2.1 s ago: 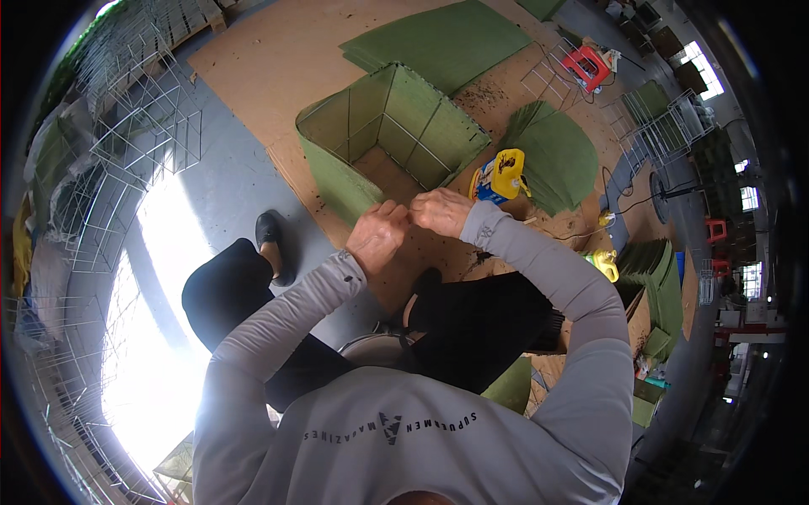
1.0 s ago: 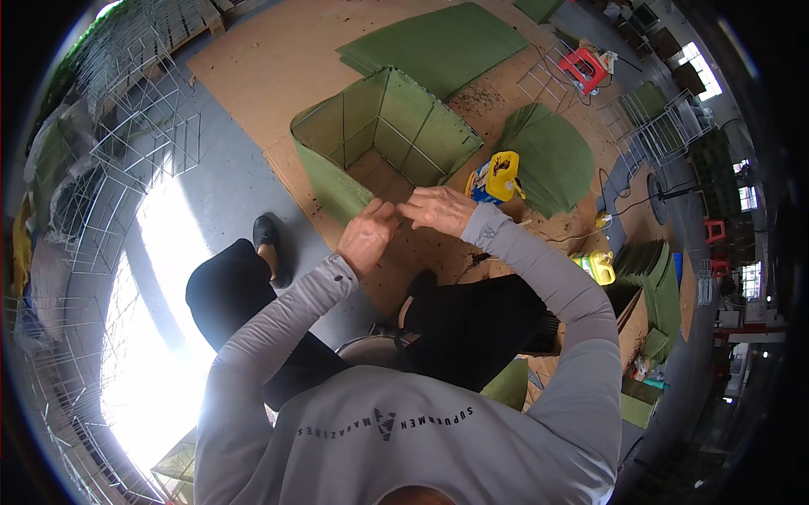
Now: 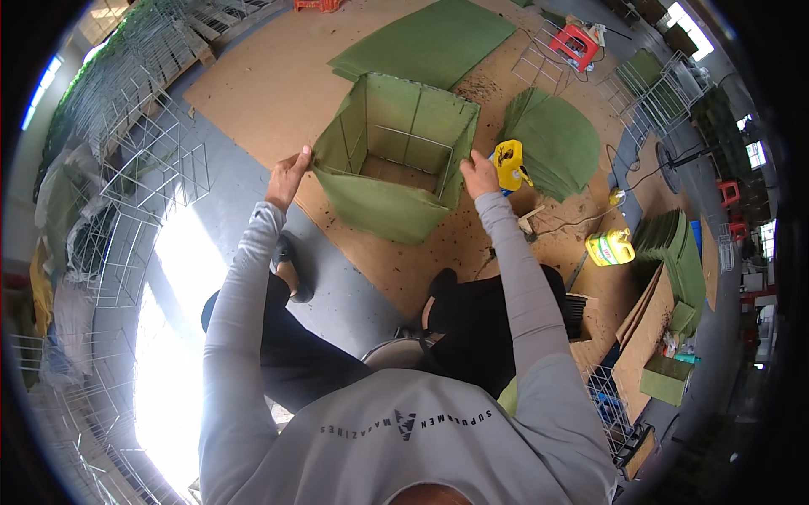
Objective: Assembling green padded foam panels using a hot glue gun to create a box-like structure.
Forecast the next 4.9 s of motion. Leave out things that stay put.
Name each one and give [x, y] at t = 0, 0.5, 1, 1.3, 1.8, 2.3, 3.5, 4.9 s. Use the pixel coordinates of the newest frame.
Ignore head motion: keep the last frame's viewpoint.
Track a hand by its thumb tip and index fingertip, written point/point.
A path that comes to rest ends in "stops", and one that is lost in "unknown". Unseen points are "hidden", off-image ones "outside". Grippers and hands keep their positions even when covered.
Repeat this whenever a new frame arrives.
left hand: [303, 146]/[307, 158] [419, 230]/[431, 208] [425, 213]/[434, 200] [432, 203]/[435, 200] [395, 213]/[404, 195] [399, 203]/[403, 197] [379, 193]/[380, 187] [350, 144]/[357, 141]
right hand: [459, 159]/[470, 152] [456, 221]/[454, 204] [448, 209]/[447, 204] [443, 202]/[446, 198] [426, 216]/[425, 196] [418, 205]/[418, 200] [396, 200]/[405, 199] [397, 191]/[394, 186]

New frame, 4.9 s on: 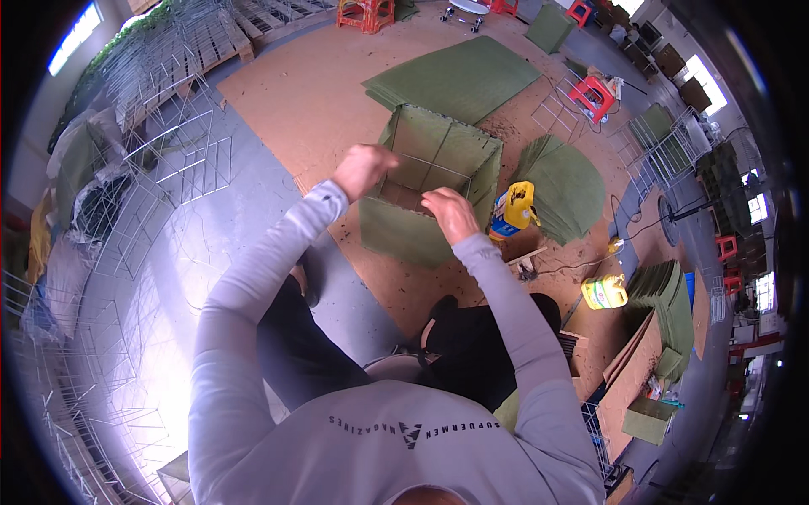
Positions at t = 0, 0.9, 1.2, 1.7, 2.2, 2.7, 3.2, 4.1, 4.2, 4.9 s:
left hand: [387, 162]/[394, 161] [380, 208]/[388, 202] [380, 190]/[382, 184] [395, 207]/[398, 205] [417, 220]/[419, 215] [429, 226]/[429, 221] stops
right hand: [422, 213]/[420, 208] [393, 206]/[395, 202] [417, 212]/[417, 201] [401, 213]/[404, 208] [446, 231]/[450, 226] [446, 236]/[452, 229] [439, 225]/[445, 223] [481, 242]/[483, 235] [480, 242]/[483, 235] [487, 189]/[502, 197]

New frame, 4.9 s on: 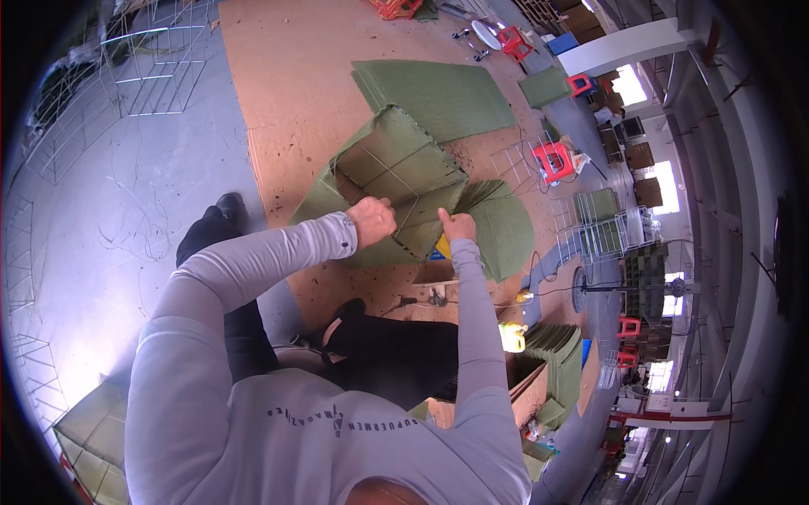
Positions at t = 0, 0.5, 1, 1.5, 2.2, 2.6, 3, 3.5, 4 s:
left hand: [373, 232]/[377, 227] [378, 235]/[380, 230] [377, 237]/[379, 233] [377, 237]/[378, 233] [380, 238]/[380, 234] [379, 239]/[379, 235] [378, 240]/[379, 235] [375, 232]/[378, 229] [394, 249]/[397, 243]
right hand: [440, 216]/[450, 228] [456, 200]/[462, 209] [463, 193]/[465, 202] [466, 187]/[468, 195] [460, 168]/[464, 171] [444, 153]/[452, 155] [432, 143]/[440, 145] [459, 212]/[468, 215] [443, 222]/[449, 227]

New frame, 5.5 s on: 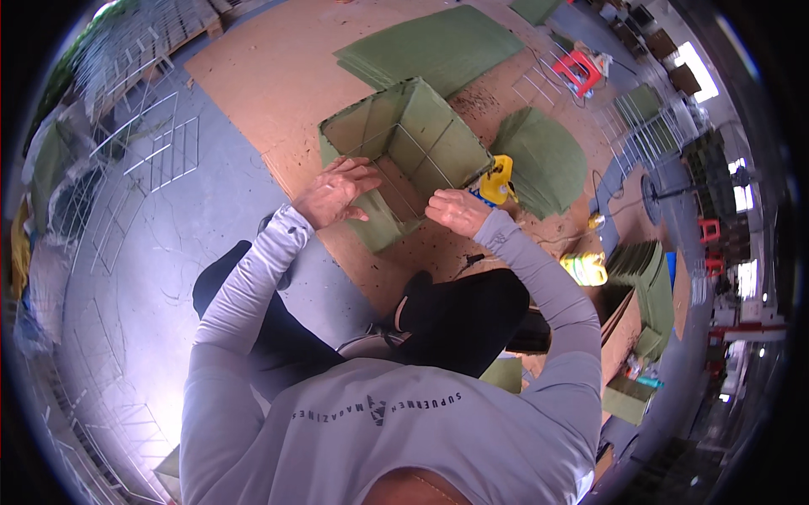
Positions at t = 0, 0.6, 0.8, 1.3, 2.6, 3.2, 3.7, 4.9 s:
green fabric-covered wire box: [402, 162] [397, 164] [449, 169] [404, 162] [402, 156] [403, 156] [403, 152] [401, 149]
orange hot glue gun: hidden [449, 299] [484, 327] [483, 313] [418, 174] [413, 172] [419, 176] [426, 185]
left hand: [361, 218]/[376, 179] [341, 204]/[356, 187] [368, 199]/[375, 189] [339, 187]/[342, 180] [327, 172]/[323, 158] [330, 171]/[325, 155] [327, 177]/[324, 156] [330, 178]/[328, 157]
right hand: [438, 219]/[437, 215] [444, 304]/[445, 306] [437, 306]/[451, 304] [456, 306]/[463, 298] [404, 183]/[397, 185] [400, 185]/[392, 185] [407, 192]/[400, 189] [416, 203]/[409, 200]

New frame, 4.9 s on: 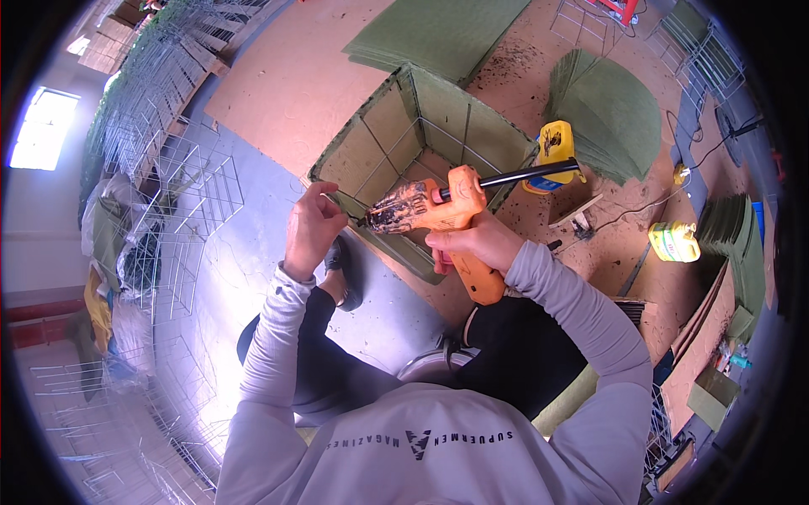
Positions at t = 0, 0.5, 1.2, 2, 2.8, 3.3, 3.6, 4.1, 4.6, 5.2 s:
green fabric-covered wire box: [417, 158] [416, 160] [416, 161] [416, 163] [415, 167] [415, 167] [416, 167] [413, 170] stops
orange hot glue gun: [442, 211] [450, 210] [454, 215] [458, 221] [462, 235] [476, 237] [475, 239] [481, 246] [483, 252] [495, 252]
left hand: [340, 218]/[334, 192] [343, 220]/[336, 192] [347, 223]/[338, 190] [355, 235]/[342, 197] [367, 245]/[346, 200] [367, 244]/[347, 198] [374, 250]/[354, 204] [383, 255]/[351, 210] stops
right hand: [430, 241]/[427, 233] [437, 238]/[438, 233] [443, 243]/[445, 244] [444, 251]/[448, 250] [448, 261]/[452, 260] [463, 273]/[466, 265] [462, 272]/[465, 270] [470, 279]/[473, 275] [468, 288]/[474, 277] [479, 289]/[486, 281]

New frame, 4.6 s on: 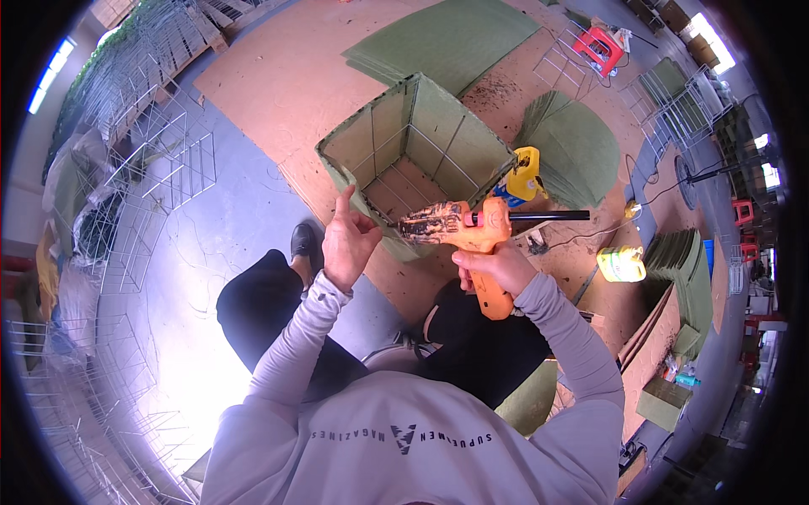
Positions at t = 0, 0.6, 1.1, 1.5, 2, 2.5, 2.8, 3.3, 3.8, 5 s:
green fabric-covered wire box: [412, 162] [410, 162] [410, 162] [408, 162] [407, 162] [408, 160] [408, 159] [410, 160] [409, 165] [413, 186]
orange hot glue gun: [470, 230] [481, 230] [477, 232] [488, 231] [484, 229] [485, 227] [491, 229] [481, 221] [483, 215] [480, 223]
left hand: [374, 231]/[351, 188] [376, 232]/[352, 190] [380, 234]/[358, 193] [385, 234]/[360, 194] [387, 239]/[359, 197] [389, 247]/[392, 237] [391, 252]/[396, 244] [390, 253]/[392, 249] [398, 263]/[399, 255] [403, 302]/[415, 280]
right hand: [457, 258]/[459, 252] [466, 260]/[470, 256] [463, 266]/[466, 254] [474, 261]/[475, 247] [470, 256]/[471, 242] [473, 259]/[477, 250] [478, 262]/[483, 253] [472, 252]/[476, 245] [479, 243]/[489, 246] [483, 250]/[482, 244]

